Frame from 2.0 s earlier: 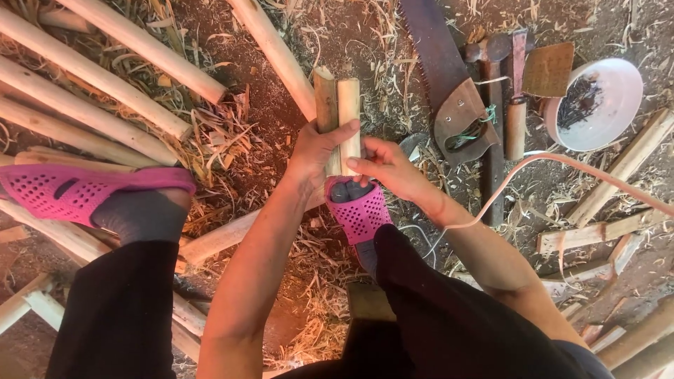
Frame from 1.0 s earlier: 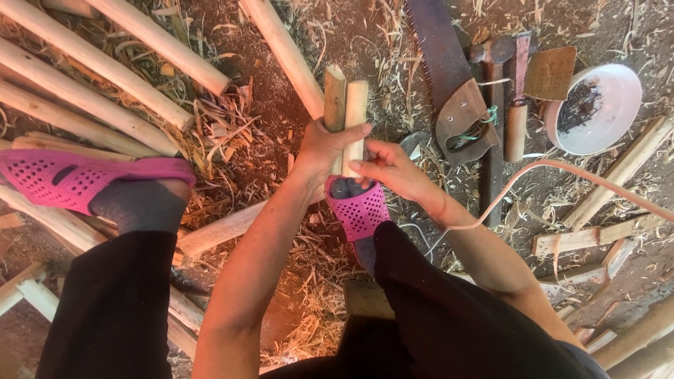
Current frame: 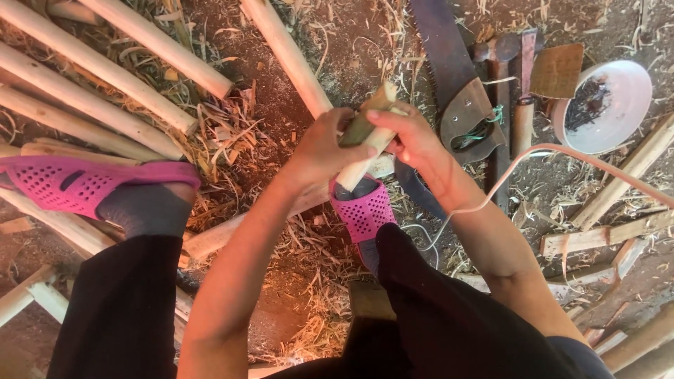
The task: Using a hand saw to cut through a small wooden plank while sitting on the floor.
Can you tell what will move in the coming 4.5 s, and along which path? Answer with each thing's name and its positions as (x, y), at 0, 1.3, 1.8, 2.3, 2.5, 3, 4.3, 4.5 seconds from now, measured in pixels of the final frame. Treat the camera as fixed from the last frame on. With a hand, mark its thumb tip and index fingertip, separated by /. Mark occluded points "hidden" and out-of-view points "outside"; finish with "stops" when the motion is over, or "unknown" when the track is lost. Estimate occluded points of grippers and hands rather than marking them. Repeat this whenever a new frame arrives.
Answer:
short pale wooden stick: (369, 151) (338, 144) (335, 142) (334, 144) (331, 144) (334, 143) (316, 140) (311, 138)
short dark wooden stick: (363, 121) (324, 130) (327, 125) (325, 126) (321, 125) (324, 124) (328, 115) (326, 111)
left hand: (373, 155)/(354, 115) (337, 126)/(329, 109) (315, 128)/(310, 112) (309, 126)/(311, 111) (312, 123)/(312, 112) (308, 124)/(305, 115) (321, 169)/(318, 126) (315, 167)/(316, 129)
right hand: (367, 111)/(373, 110) (354, 143)/(327, 99) (357, 134)/(330, 98) (350, 129)/(316, 96) (349, 129)/(315, 99) (354, 134)/(319, 100) (462, 163)/(502, 159) (470, 156)/(502, 156)

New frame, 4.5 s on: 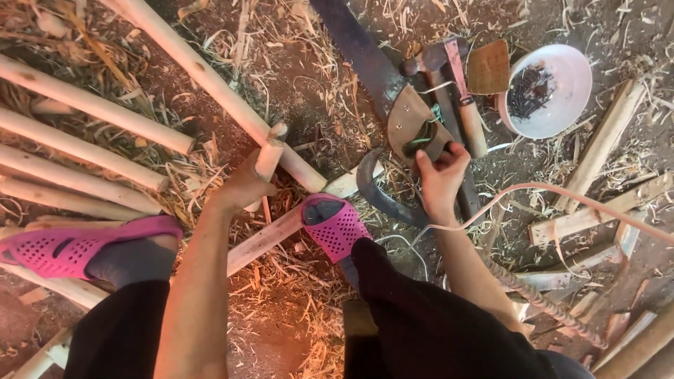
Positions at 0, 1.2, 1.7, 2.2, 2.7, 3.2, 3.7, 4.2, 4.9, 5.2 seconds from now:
short pale wooden stick: (266, 163) (275, 144) stops
short dark wooden stick: (275, 137) (268, 121) (268, 121) (267, 120) (265, 123) (264, 123) (261, 123) stops
hand saw: (381, 79) (363, 80) (363, 80) (360, 79) (340, 84) (312, 139) (304, 147) (301, 144) (294, 144) (296, 139)
long-handled curved sickle: (463, 246) (461, 247) (489, 186) (490, 177) stops
left hand: (272, 189)/(271, 155) (256, 135)/(251, 128) (254, 137)/(250, 131) (253, 133)/(249, 128) (255, 136)/(249, 130) (258, 142)/(251, 134) (249, 146)/(250, 133) (251, 146)/(248, 134) (252, 142)/(245, 133) (257, 142)/(243, 130)
right hand: (421, 151)/(454, 145) (427, 238)/(427, 224) (468, 161)/(478, 143) (402, 150)/(412, 160) (382, 144)/(383, 154) (358, 211)/(368, 215) (359, 219)/(368, 224) (362, 225)/(371, 225) (351, 217)/(362, 223) (358, 221)/(372, 222)

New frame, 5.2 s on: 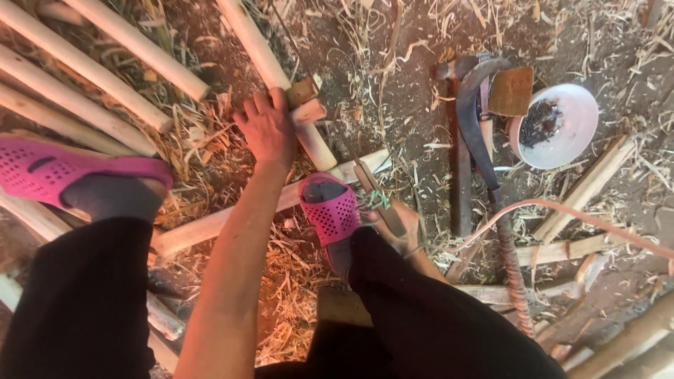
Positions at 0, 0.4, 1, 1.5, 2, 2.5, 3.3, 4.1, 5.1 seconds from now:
short pale wooden stick: (298, 117) (298, 116) (297, 115) (296, 116) (299, 117) (297, 113) (298, 116) (303, 117) (281, 156)
short dark wooden stick: (291, 99) (291, 98) (289, 96) (289, 97) (292, 98) (290, 95) (293, 96) (298, 98) (275, 127)
hand saw: (333, 118) (332, 118) (331, 118) (328, 117) (331, 111) (327, 105) (333, 102) (331, 97) (336, 63)
left hand: (283, 112)/(273, 96) (278, 106)/(274, 94) (275, 108)/(272, 96) (276, 107)/(273, 94) (275, 111)/(275, 96) (277, 112)/(273, 95) (279, 106)/(275, 92) (282, 106)/(281, 96) (293, 156)/(274, 129)
right hand: (369, 214)/(382, 218) (372, 217)/(383, 219) (370, 214)/(382, 221) (368, 211)/(380, 219) (370, 201)/(379, 209) (369, 198)/(375, 208) (375, 199)/(386, 211) (369, 193)/(374, 205) (437, 192)/(453, 180)

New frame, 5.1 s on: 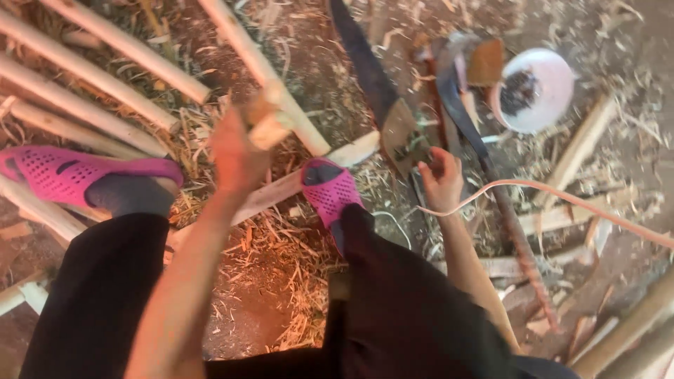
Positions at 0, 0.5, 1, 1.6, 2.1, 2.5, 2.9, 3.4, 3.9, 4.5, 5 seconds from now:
short pale wooden stick: (263, 137) outside outside outside (225, 140) (273, 91) (275, 83) (258, 88) (280, 89) (273, 116) (286, 108)
short dark wooden stick: (255, 109) outside outside outside (235, 123) (272, 106) (273, 100) (276, 126) (295, 131) (291, 153) (271, 184)
hand saw: (377, 93) (377, 93) (377, 93) (377, 93) (359, 71) (368, 70) (363, 71) (361, 66) (366, 64) (358, 68) (362, 69)
long flat wooden plank: (276, 192) (276, 192) (229, 205) (334, 154) (307, 236) stops
left hand: (275, 137)/(254, 110) outside outside outside (223, 171)/(217, 139) (266, 137)/(258, 111) (268, 126)/(259, 97) (270, 161)/(266, 136) (295, 152)/(281, 118) (299, 146)/(297, 145) (299, 161)/(293, 165)
right hand: (418, 166)/(432, 152) (407, 234)/(409, 238) (301, 163)/(291, 137) (328, 200)/(304, 184) (406, 147)/(428, 127) (413, 140)/(426, 132) (401, 142)/(407, 135) (395, 135)/(399, 132) (392, 139)/(397, 136) (386, 146)/(394, 144) (385, 137)/(403, 129)

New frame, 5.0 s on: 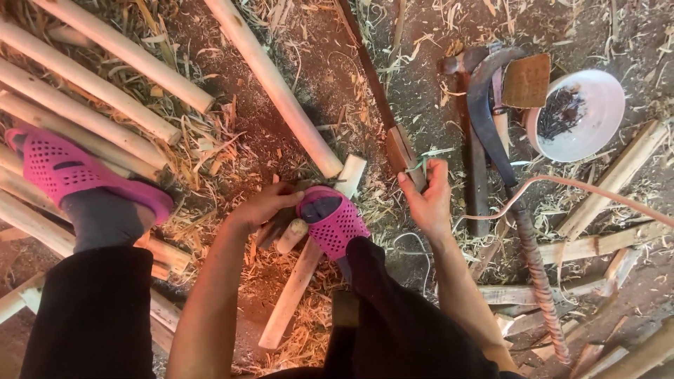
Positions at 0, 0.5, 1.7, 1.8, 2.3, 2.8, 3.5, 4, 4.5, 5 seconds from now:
short dark wooden stick: (276, 219) (292, 134) (289, 137) (289, 137) (285, 136) stops
hand saw: (379, 97) (382, 96) (324, 116) (323, 116) (319, 117) (317, 122) (314, 122) (314, 121) (308, 128) (307, 132)
left hand: (306, 199)/(300, 195) (301, 135)/(298, 124) (293, 137)/(295, 139) (292, 136)/(294, 139) (291, 135)/(290, 137) (293, 134)/(290, 137) (290, 133)/(292, 138) stops
right hand: (399, 174)/(420, 167) (397, 169)/(407, 180) (375, 208)/(387, 226) (375, 208)/(385, 227) (374, 208)/(384, 224) (371, 209)/(385, 226) (377, 213)/(389, 229) (372, 207)/(384, 223) stops

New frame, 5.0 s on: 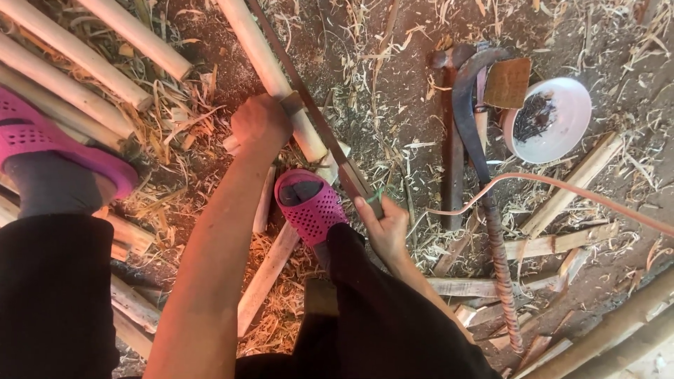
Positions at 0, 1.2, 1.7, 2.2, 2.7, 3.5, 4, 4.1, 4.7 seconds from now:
hand saw: (311, 107) (305, 105) (310, 108) (308, 112) (309, 114) (306, 113) (298, 102) (289, 85) (304, 119)
right hand: (355, 199)/(363, 220) (351, 199)/(362, 219) (356, 209)/(365, 228) (352, 205)/(364, 224) (352, 204)/(363, 221) (348, 205)/(362, 223) (340, 193)/(355, 212) (333, 182)/(348, 201) (347, 209)/(362, 227)

